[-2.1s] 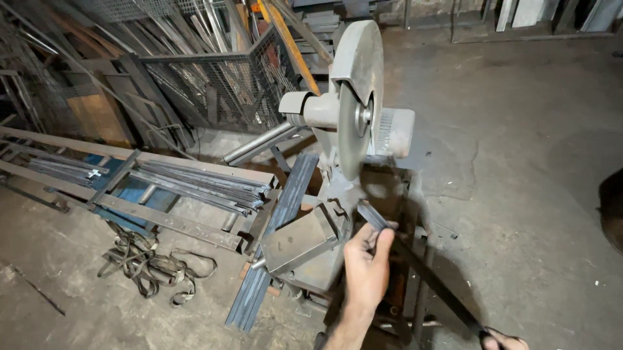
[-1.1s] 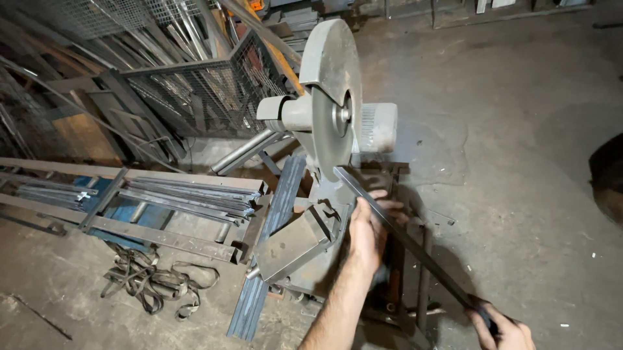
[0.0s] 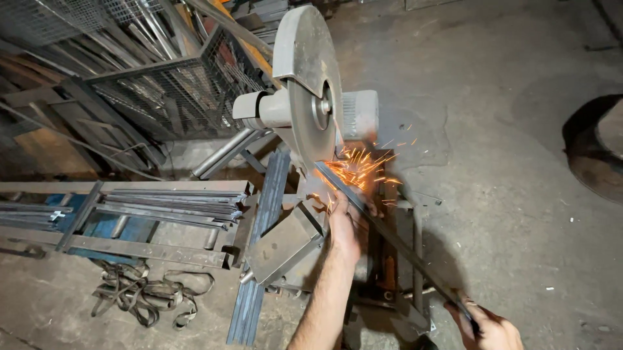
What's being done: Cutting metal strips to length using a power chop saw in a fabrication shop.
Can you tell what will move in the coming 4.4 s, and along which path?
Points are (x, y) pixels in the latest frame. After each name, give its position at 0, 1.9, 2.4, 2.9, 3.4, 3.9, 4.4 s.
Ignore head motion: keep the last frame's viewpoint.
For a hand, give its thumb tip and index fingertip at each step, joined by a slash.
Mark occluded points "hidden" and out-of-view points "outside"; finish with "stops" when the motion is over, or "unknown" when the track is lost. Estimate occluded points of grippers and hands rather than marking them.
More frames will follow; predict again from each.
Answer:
dark steel angle strip: (403, 249) (407, 263) (408, 298) (334, 314) (333, 312) (327, 301) (327, 301)
left hand: (338, 190)/(358, 192) (365, 214)/(361, 217) (347, 223)/(354, 222) (315, 212)/(324, 218) (319, 201)/(324, 200) (316, 194)/(321, 200) (321, 193)/(323, 192)

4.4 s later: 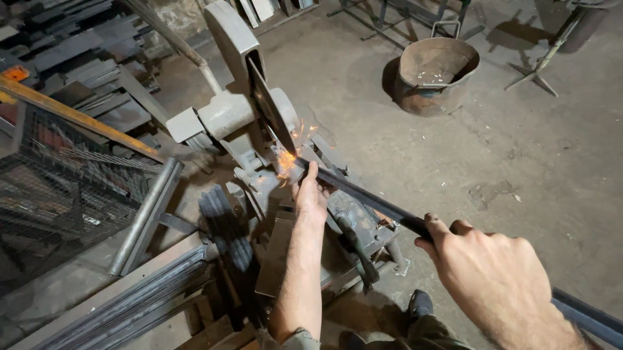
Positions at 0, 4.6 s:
dark steel angle strip: (407, 220) (246, 281)
right hand: (424, 250)/(440, 229) outside

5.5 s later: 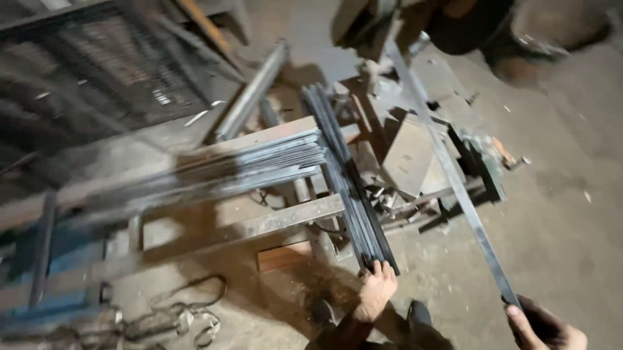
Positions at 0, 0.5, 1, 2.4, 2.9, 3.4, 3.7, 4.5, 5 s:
dark steel angle strip: (456, 185) (460, 185) (459, 189) (358, 181) stops
bundle of steel angle strips: (349, 177) (349, 191) (347, 194) (348, 188) stops
left hand: (386, 277)/(382, 270) (395, 280)/(389, 282) (386, 281)/(392, 281) unknown
right hand: (511, 307)/(514, 302) (587, 265)/(578, 270) (571, 264)/(560, 272) (367, 209)/(370, 208) (362, 209)/(365, 209) (358, 215)/(360, 219) (362, 219)/(364, 222) (385, 286)/(386, 289) (384, 279)/(381, 281)

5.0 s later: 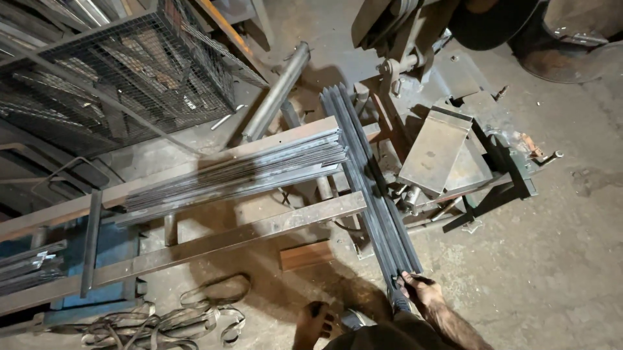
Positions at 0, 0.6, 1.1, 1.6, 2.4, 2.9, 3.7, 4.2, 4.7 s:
dark steel angle strip: hidden hidden hidden hidden (238, 197) (243, 199) (255, 221) stops
left hand: (325, 304)/(326, 304) (388, 279)/(386, 274) (378, 260)/(373, 261) (383, 263)/(377, 265) (241, 201)/(244, 190) (243, 202)/(245, 191) (241, 190)/(238, 183) (239, 196)/(233, 183) (238, 198)/(233, 181)
right hand: (404, 273)/(401, 275) (411, 265)/(410, 262) (400, 259)/(399, 255) (396, 262)/(396, 258) (426, 281)/(437, 276) (427, 337)/(439, 327) (436, 348)/(451, 342) outside/(445, 345) outside/(445, 348)

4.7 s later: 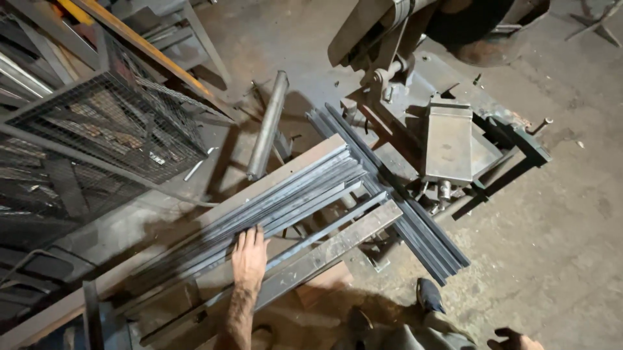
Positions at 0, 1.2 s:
dark steel angle strip: (249, 233) (257, 178)
left hand: (269, 241)/(259, 225) (246, 190)/(245, 190)
right hand: (487, 340)/(495, 330) (515, 308)/(511, 292)

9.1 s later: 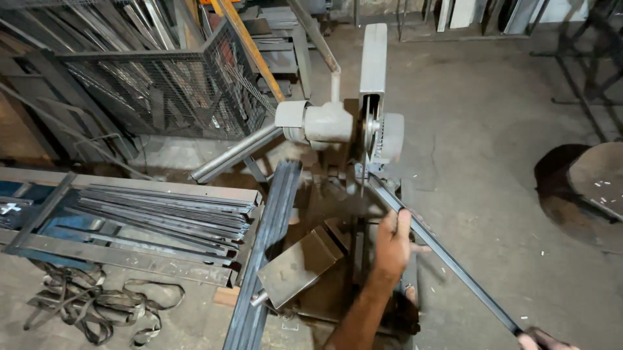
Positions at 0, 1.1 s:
dark steel angle strip: (445, 258) (424, 233)
left hand: (408, 212)/(420, 219) (399, 202)/(410, 208)
right hand: (516, 328)/(523, 325) (450, 269)/(461, 287)

